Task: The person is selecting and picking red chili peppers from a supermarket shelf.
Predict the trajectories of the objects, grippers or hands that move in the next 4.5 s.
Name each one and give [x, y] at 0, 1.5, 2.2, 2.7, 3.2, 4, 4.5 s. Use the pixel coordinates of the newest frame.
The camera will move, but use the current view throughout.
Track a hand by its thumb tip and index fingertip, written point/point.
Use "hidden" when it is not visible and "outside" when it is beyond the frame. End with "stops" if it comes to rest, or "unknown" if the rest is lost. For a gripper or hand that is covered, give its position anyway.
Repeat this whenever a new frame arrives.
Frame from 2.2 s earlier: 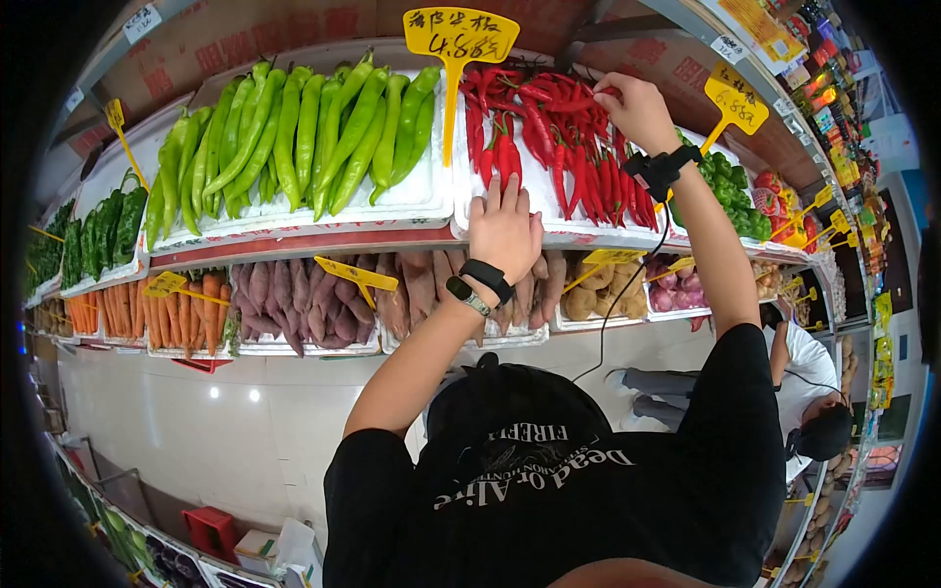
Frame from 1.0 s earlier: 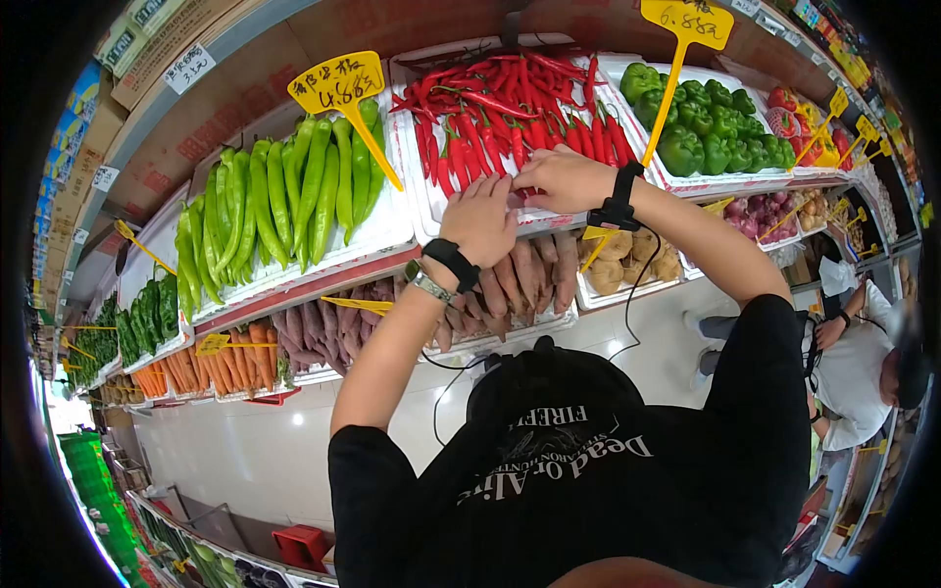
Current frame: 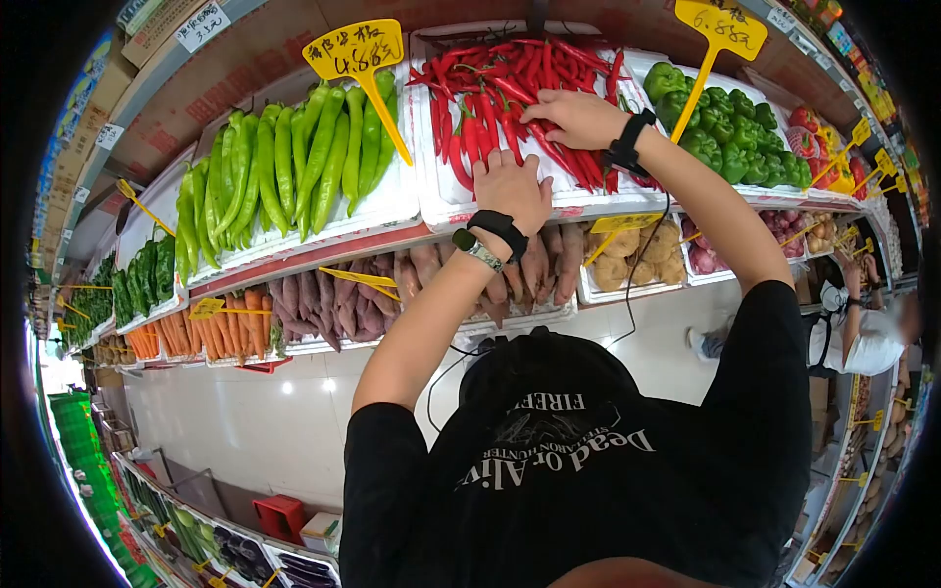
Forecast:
left hand: [546, 179]/[527, 170] [575, 178]/[565, 148] [565, 182]/[547, 149] [575, 200]/[550, 156] [579, 194]/[567, 153] [611, 178]/[616, 170] [663, 106]/[657, 96]
right hand: [549, 137]/[531, 118] [596, 89]/[589, 76] [596, 148]/[594, 144] [556, 88]/[535, 78] [574, 65]/[567, 58] [635, 174]/[636, 153] [648, 180]/[665, 141]

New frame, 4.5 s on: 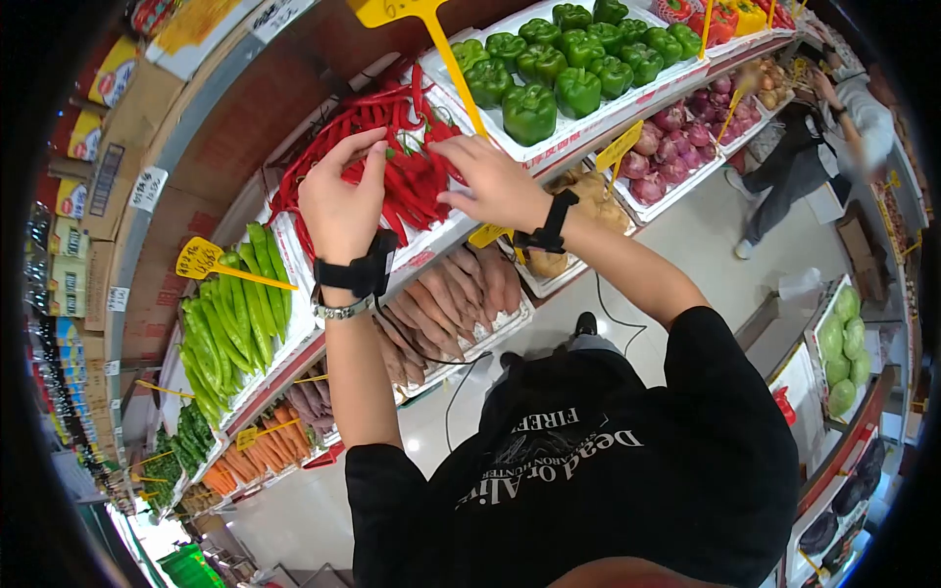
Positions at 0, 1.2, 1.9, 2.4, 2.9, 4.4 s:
red chili pepper: hidden [493, 119] [487, 132] [451, 148] [435, 133] [452, 142]
left hand: [378, 144]/[376, 132] [447, 178]/[433, 155] [446, 171]/[418, 162] [443, 167]/[427, 163] [437, 194]/[443, 182] [429, 203]/[387, 190]
right hand: [446, 197]/[437, 150] [506, 150]/[503, 132] [495, 173]/[493, 153] [477, 186]/[466, 157] [426, 179]/[426, 158] [475, 188]/[453, 173]

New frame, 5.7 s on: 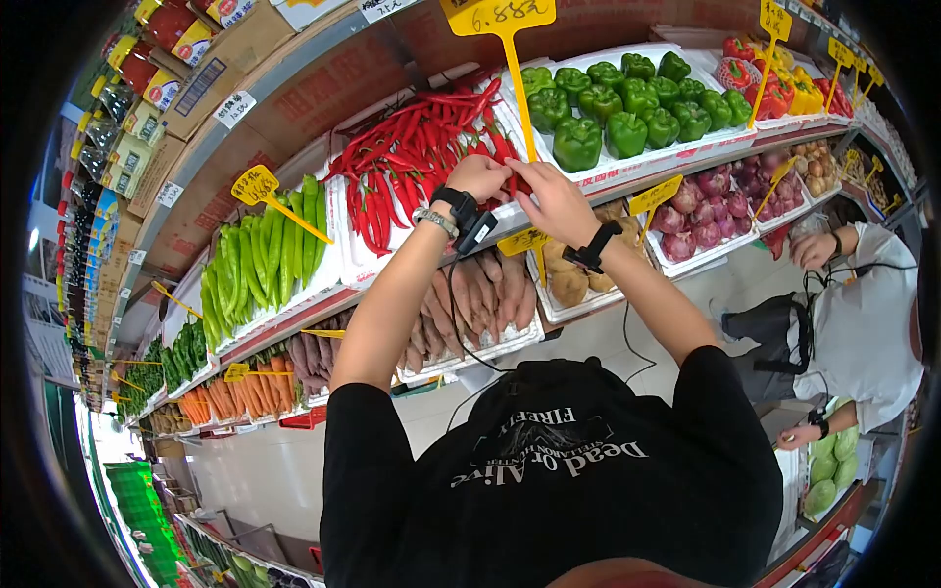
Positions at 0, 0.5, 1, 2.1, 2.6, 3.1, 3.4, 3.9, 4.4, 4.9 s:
left hand: [510, 169]/[507, 182] [417, 209]/[403, 207] [448, 199]/[424, 219] [451, 182]/[439, 188] [455, 187]/[418, 173] [455, 184]/[419, 168] [461, 174]/[434, 171] [463, 185]/[436, 166] [451, 191]/[416, 193] [442, 192]/[430, 203]
right hand: [525, 195]/[514, 163] [513, 194]/[509, 175] [522, 178]/[507, 165] [490, 216]/[478, 197] [469, 223]/[466, 201] [467, 217]/[470, 200] [472, 220]/[476, 207] [482, 211]/[480, 197] [481, 204]/[474, 180] [475, 204]/[471, 182]

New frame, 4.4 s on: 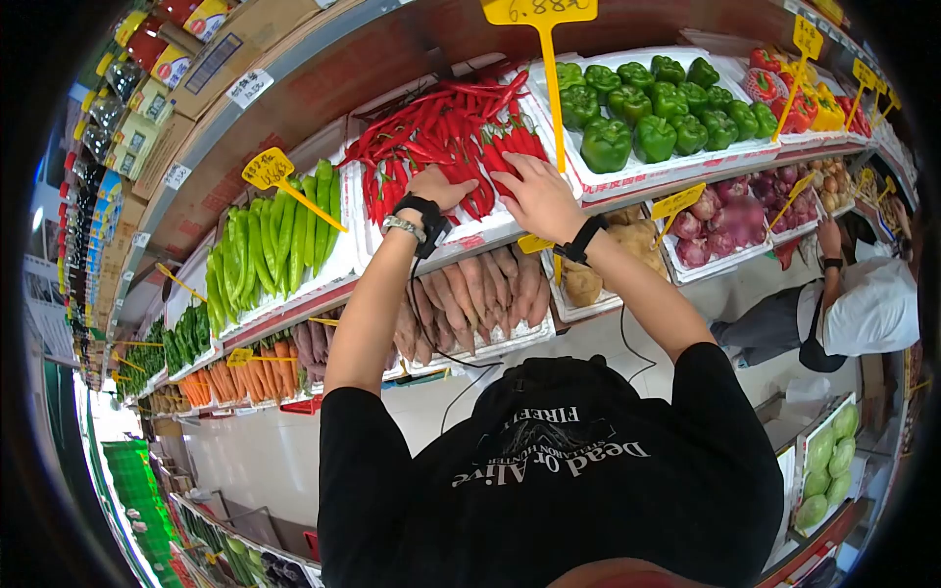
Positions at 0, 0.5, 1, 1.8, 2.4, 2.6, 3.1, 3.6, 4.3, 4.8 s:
red chili pepper: hidden [456, 186] [452, 200] [464, 204] [490, 181] [485, 182] [486, 187] [485, 183] hidden hidden
left hand: [472, 184]/[435, 184] [464, 184]/[451, 195] [455, 186]/[444, 191] [460, 186]/[455, 189] [495, 164]/[490, 160] [479, 178]/[460, 194] [480, 175]/[467, 189] [476, 176]/[471, 180] [447, 181]/[429, 179] [432, 154]/[441, 145]
right hand: [506, 200]/[500, 175] [500, 200]/[497, 177] [480, 209]/[470, 190] [481, 201]/[477, 173] [535, 176]/[525, 154] [523, 177]/[520, 154] [530, 176]/[527, 148] [528, 182]/[519, 155] [490, 206]/[481, 185] [492, 234]/[491, 210]

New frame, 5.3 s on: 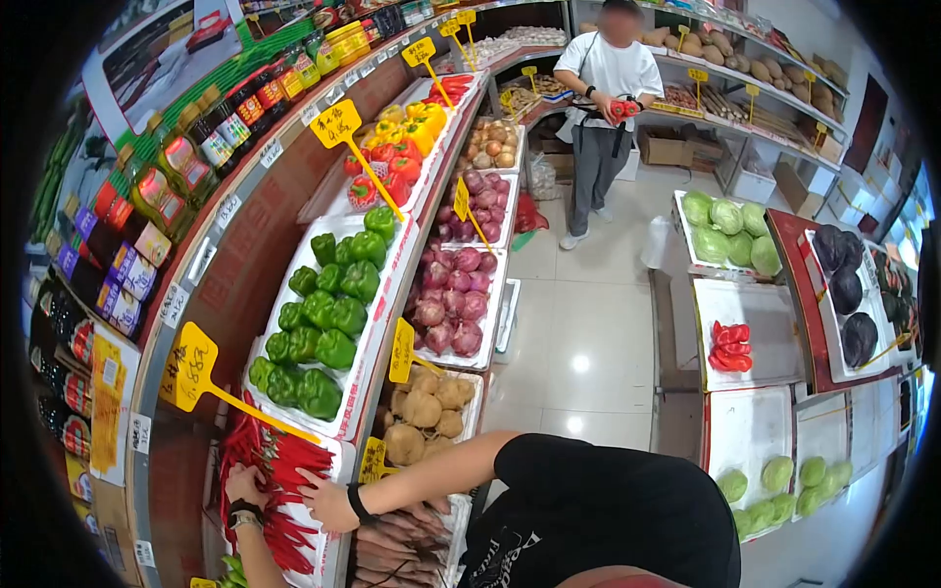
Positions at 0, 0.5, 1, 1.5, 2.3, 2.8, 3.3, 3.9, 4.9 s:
left hand: [270, 499]/[256, 483] [272, 497]/[265, 476] [270, 495]/[259, 468] [269, 486]/[257, 458] [262, 494]/[251, 477] [288, 507]/[288, 492] [286, 503]/[274, 496] [299, 524]/[300, 546] [289, 520]/[284, 526]
right hand: [329, 532]/[319, 515] [327, 538]/[322, 518] [327, 544]/[320, 520] [337, 540]/[330, 528] [315, 536]/[314, 515] [320, 530]/[313, 518] [326, 528]/[310, 517] [322, 522]/[321, 520] [427, 483]/[414, 483]

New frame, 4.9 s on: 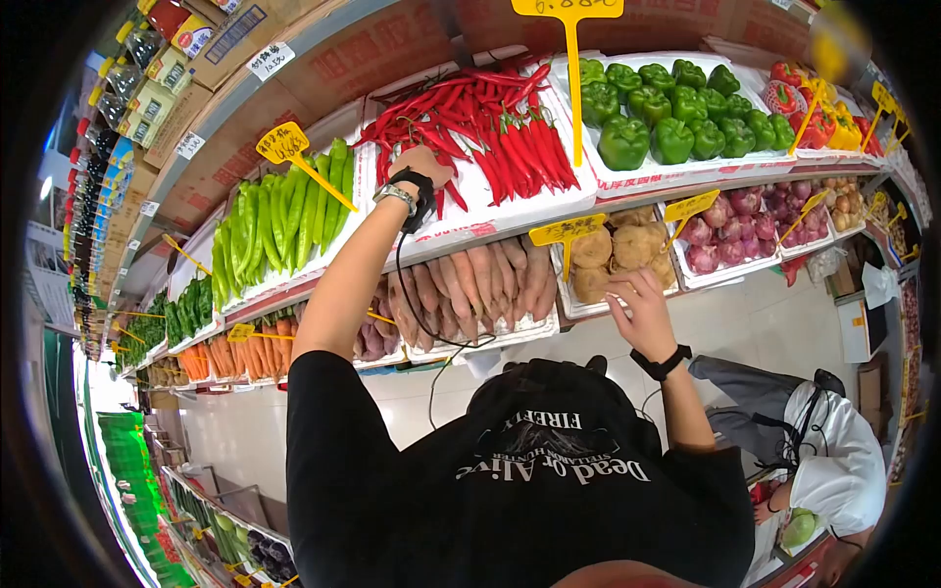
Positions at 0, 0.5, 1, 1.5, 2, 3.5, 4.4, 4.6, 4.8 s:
red chili pepper: [453, 193] [436, 195] [439, 195] [483, 171] [483, 173] [483, 173] [483, 173] hidden hidden
red chili pepper: hidden hidden hidden hidden [428, 198] [441, 188] [466, 183] hidden hidden
left hand: [447, 173]/[431, 172] [442, 172]/[421, 172] [440, 179]/[438, 185] [486, 154]/[476, 154] [442, 185]/[423, 198] [466, 181]/[458, 168] [424, 178]/[422, 180] [435, 169]/[427, 172] [434, 159]/[427, 166]
right hand: [614, 300]/[608, 289] [655, 316]/[654, 307] [667, 314]/[666, 305] [668, 314]/[667, 305] [667, 314]/[665, 304] [683, 323]/[683, 314] [667, 321]/[666, 313] [667, 325]/[668, 316] [666, 334]/[667, 328]

